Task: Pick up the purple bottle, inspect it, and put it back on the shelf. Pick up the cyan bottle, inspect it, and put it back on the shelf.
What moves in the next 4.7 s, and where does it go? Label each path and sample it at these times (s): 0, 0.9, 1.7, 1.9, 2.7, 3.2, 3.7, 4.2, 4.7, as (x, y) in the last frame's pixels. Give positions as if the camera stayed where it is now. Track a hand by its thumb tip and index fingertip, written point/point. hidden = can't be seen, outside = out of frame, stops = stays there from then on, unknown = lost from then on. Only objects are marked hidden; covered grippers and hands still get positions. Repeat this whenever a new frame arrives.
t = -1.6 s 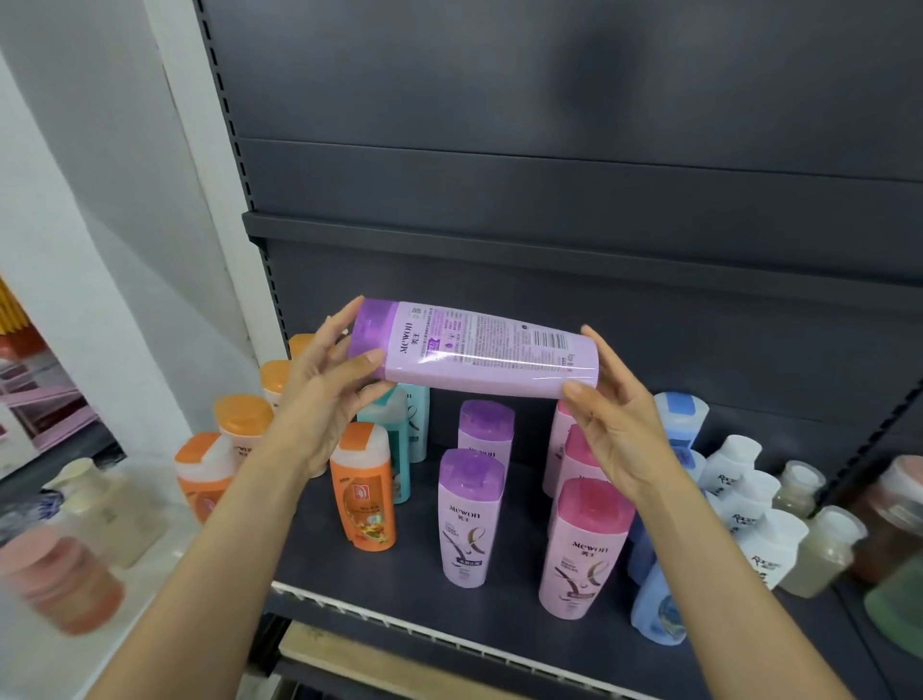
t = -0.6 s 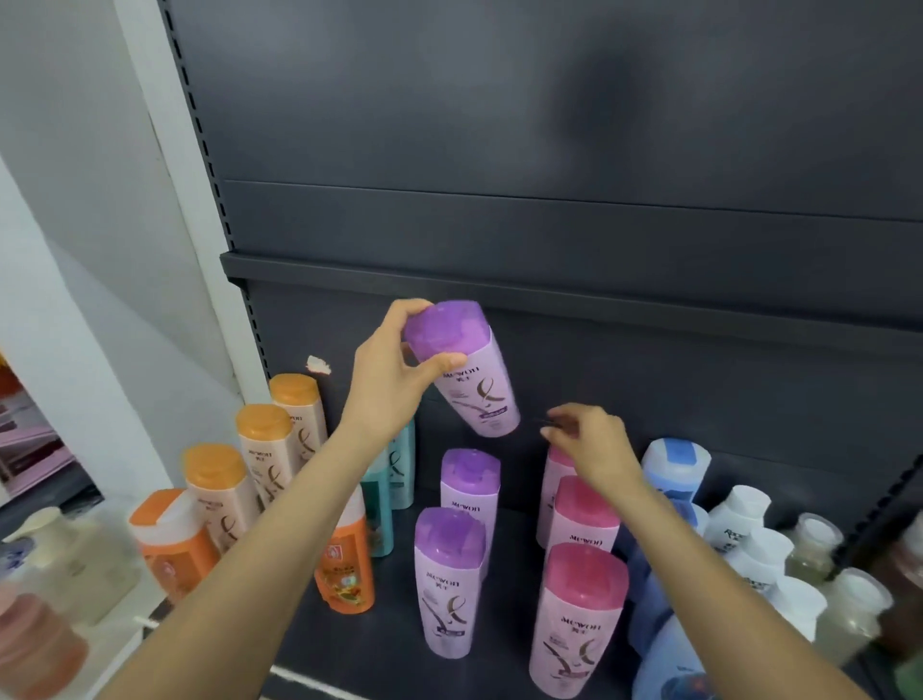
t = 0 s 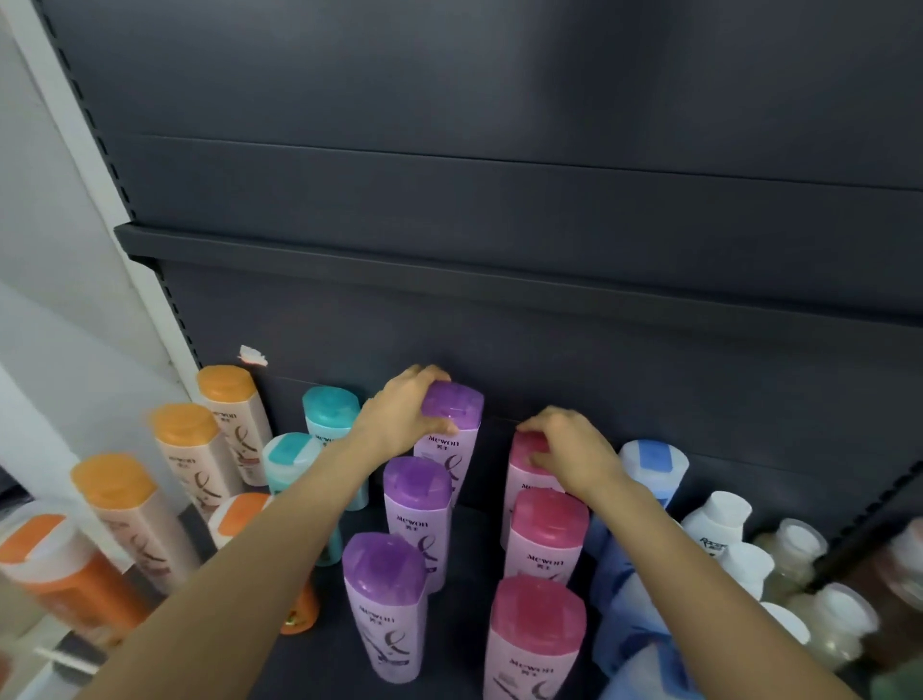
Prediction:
light cyan bottle with teal cap: (335, 433) (335, 433) (338, 444) (344, 444) (305, 412) (232, 367) (234, 378) (225, 362) (245, 371)
left hand: (458, 429)/(448, 379) (441, 432)/(448, 399) (334, 414)/(332, 381) (347, 424)/(350, 381) (296, 386)/(298, 338) (140, 343)/(121, 296) (111, 338)/(123, 348) (101, 334)/(96, 313) (119, 326)/(134, 291)
right hand: (533, 453)/(516, 420) (522, 447)/(507, 414) (383, 455)/(417, 398) (383, 454)/(415, 399) (353, 443)/(371, 385) (321, 409)/(336, 374) (325, 378)/(333, 380) (344, 349)/(335, 363) (344, 378)/(341, 376)

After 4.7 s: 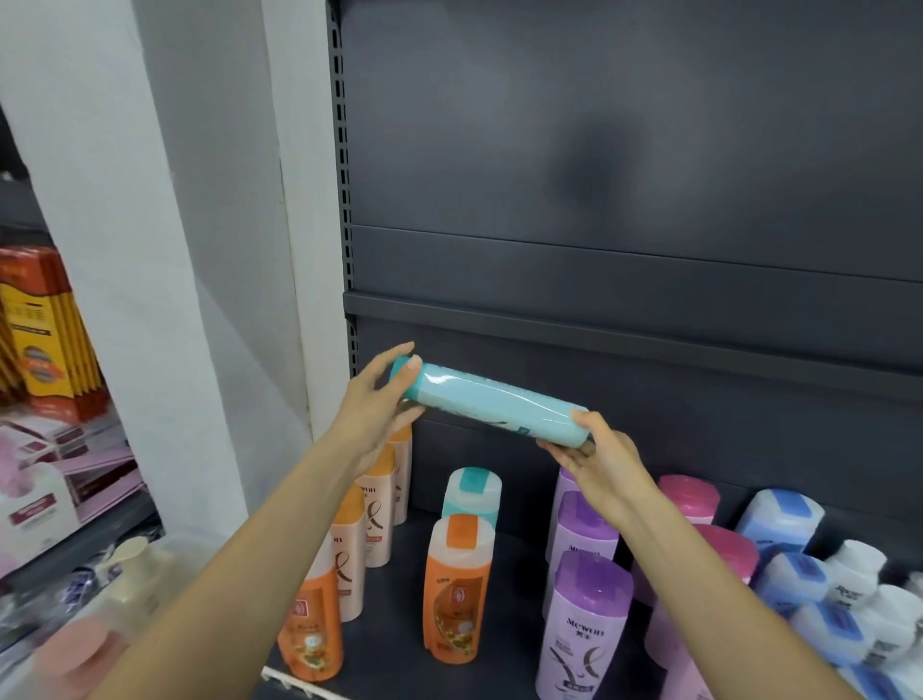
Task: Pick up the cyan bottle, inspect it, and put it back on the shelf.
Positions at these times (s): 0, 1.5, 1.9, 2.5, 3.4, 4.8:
light cyan bottle with teal cap: (493, 404) (482, 385) (489, 382) (511, 454) (505, 483) (495, 491)
cyan bottle with white cap: (472, 504) (472, 504) (472, 504) (472, 504) (472, 504) (444, 490)
left hand: (417, 365)/(416, 340) (453, 359)/(429, 296) (476, 369)/(458, 323) (520, 441)/(505, 399) (511, 471)/(497, 434) (447, 466)/(446, 434)
right hand: (566, 413)/(553, 413) (543, 415)/(537, 431) (541, 425)/(545, 423) (560, 486)/(571, 448) (553, 485)/(566, 444) (500, 474)/(495, 438)

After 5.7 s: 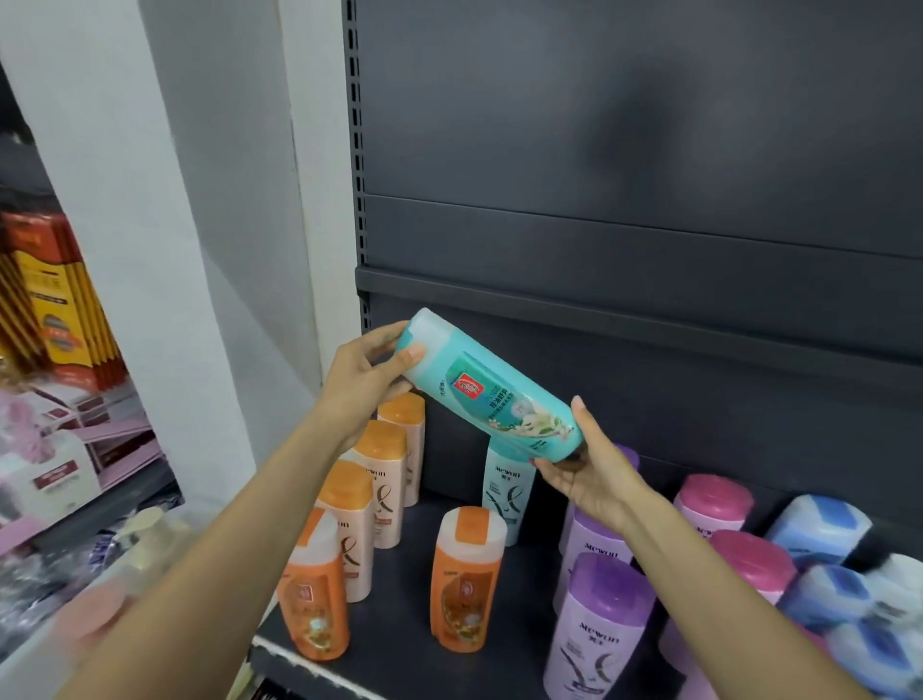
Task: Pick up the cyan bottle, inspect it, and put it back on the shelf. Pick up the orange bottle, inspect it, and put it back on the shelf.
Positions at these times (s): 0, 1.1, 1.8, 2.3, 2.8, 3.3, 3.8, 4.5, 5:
cyan bottle with white cap: (490, 387) (519, 377) (493, 384) (509, 445) (511, 506) (504, 507) (501, 509) (495, 528) (495, 528)
left hand: (419, 346)/(417, 320) (429, 378)/(425, 326) (449, 355)/(433, 325) (512, 418)/(497, 382) (518, 485)/(508, 442) (506, 492)/(503, 452) (502, 490)/(499, 449) (483, 565)/(493, 505) (453, 556)/(451, 487)
right hand: (569, 402)/(538, 429) (604, 431)/(605, 373) (567, 418)/(546, 438) (575, 509)/(576, 475) (577, 513)/(576, 480) (579, 514)/(576, 478) (581, 512)/(579, 474) (584, 607)/(577, 534) (540, 595)/(541, 529)

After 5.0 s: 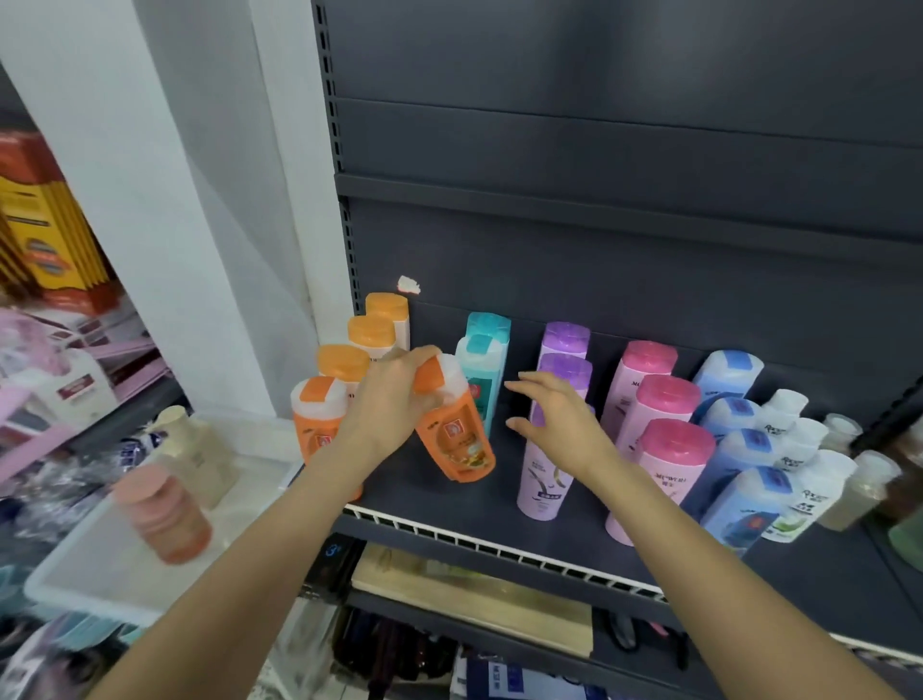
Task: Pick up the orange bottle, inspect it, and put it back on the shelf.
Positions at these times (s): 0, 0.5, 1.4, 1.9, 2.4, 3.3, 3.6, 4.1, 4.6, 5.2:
orange bottle with white cap: (453, 420) (422, 377) (440, 362) (436, 359) (448, 368) (468, 434) (469, 441) (471, 439) (464, 450) (464, 450)
orange bottle with white cap: (323, 433) (323, 433) (323, 433) (323, 433) (323, 433) (323, 433) (323, 433) (323, 433) (335, 452) (354, 439)
left hand: (442, 386)/(437, 340) (350, 352)/(331, 307) (369, 322)/(349, 271) (360, 342)/(341, 268) (405, 346)/(387, 288) (474, 404)/(468, 372) (476, 414)/(470, 380) (474, 415)/(468, 371) (362, 398)/(355, 357) (346, 408)/(358, 367)
right hand: (509, 416)/(509, 374) (511, 377)/(490, 402) (508, 420)/(507, 386) (517, 403)/(516, 371) (506, 406)/(495, 422) (555, 418)/(541, 384) (563, 416)/(543, 385) (560, 416)/(543, 384) (451, 415)/(441, 372) (455, 419)/(442, 375)

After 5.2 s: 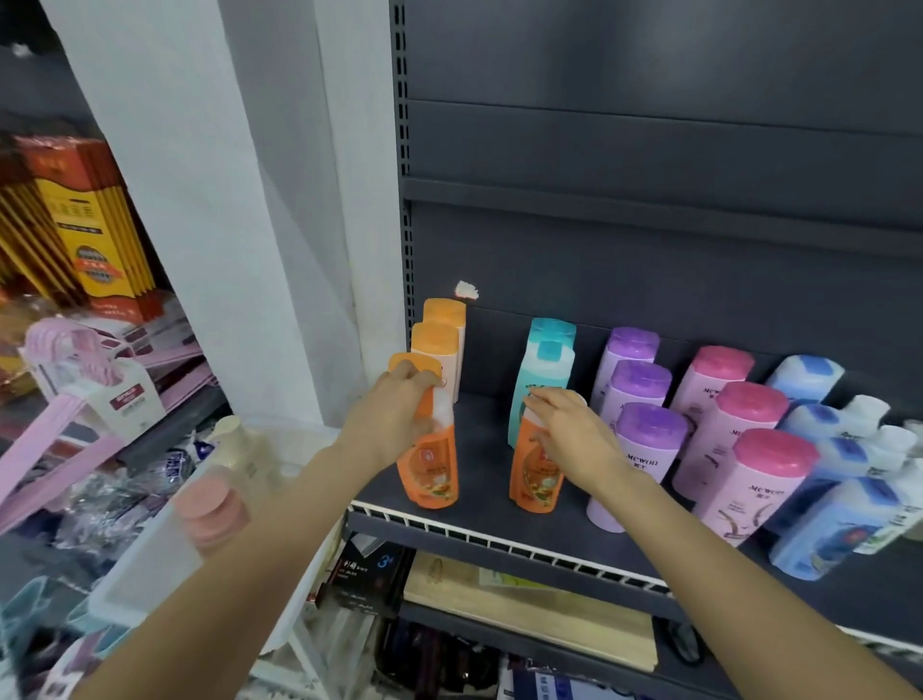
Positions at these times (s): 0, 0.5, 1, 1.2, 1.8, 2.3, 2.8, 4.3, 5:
orange bottle with white cap: (427, 450) (445, 394) (413, 377) (421, 381) (407, 359) (404, 349) (385, 377) (397, 452) (397, 451)
left hand: (433, 420)/(441, 377) (412, 362)/(413, 316) (345, 342)/(320, 318) (343, 339)/(328, 334) (323, 349)/(307, 305) (322, 360)/(293, 293) (322, 373)/(305, 323) (416, 425)/(398, 376) (401, 389)/(384, 397)
right hand: (540, 430)/(522, 385) (479, 451)/(478, 406) (458, 426)/(466, 385) (463, 421)/(474, 373) (485, 372)/(478, 367) (480, 367)/(488, 333) (455, 379)/(454, 395) (423, 377)/(426, 350) (408, 378)/(421, 345)

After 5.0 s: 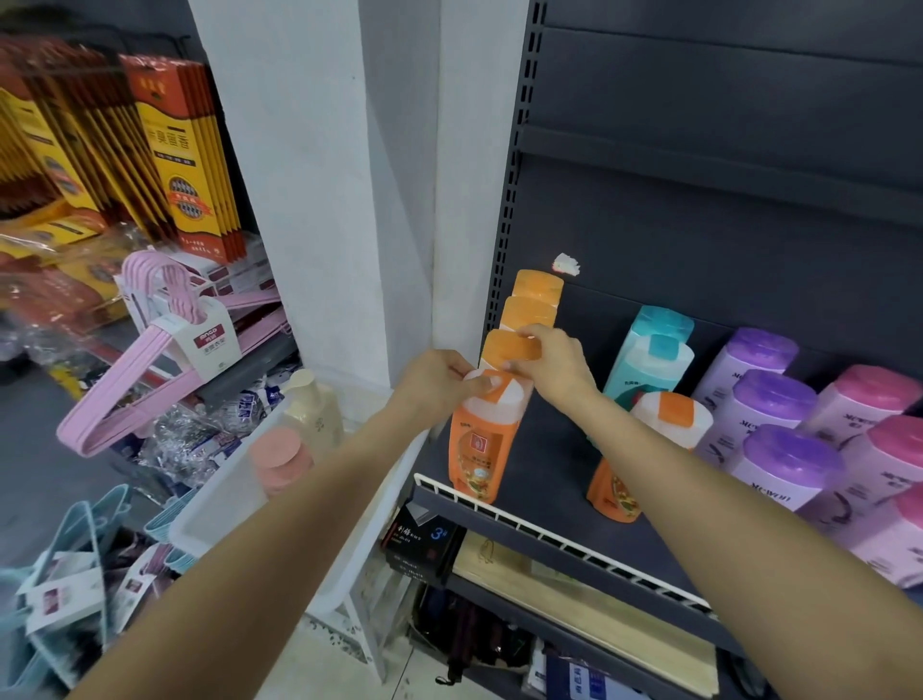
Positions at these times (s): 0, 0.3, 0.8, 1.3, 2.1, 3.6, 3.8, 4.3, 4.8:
peach bottle with orange cap: (505, 369) (524, 352) (564, 246) (567, 260) (583, 278) (551, 295) (533, 325) (516, 357) (508, 368)
left hand: (498, 372)/(475, 377) (501, 375)/(476, 380) (475, 253)/(477, 290) (484, 276)/(469, 283) (481, 274)/(462, 256) (487, 359)/(453, 341) (489, 381)/(472, 384) (484, 382)/(471, 385) (482, 386)/(469, 384)
right hand: (503, 359)/(519, 324) (530, 328)/(547, 289) (619, 229)/(650, 183) (623, 276)/(656, 202) (628, 335)/(684, 258) (573, 274)/(608, 230) (537, 307)/(569, 263) (514, 349)/(532, 310) (506, 364)/(519, 328)

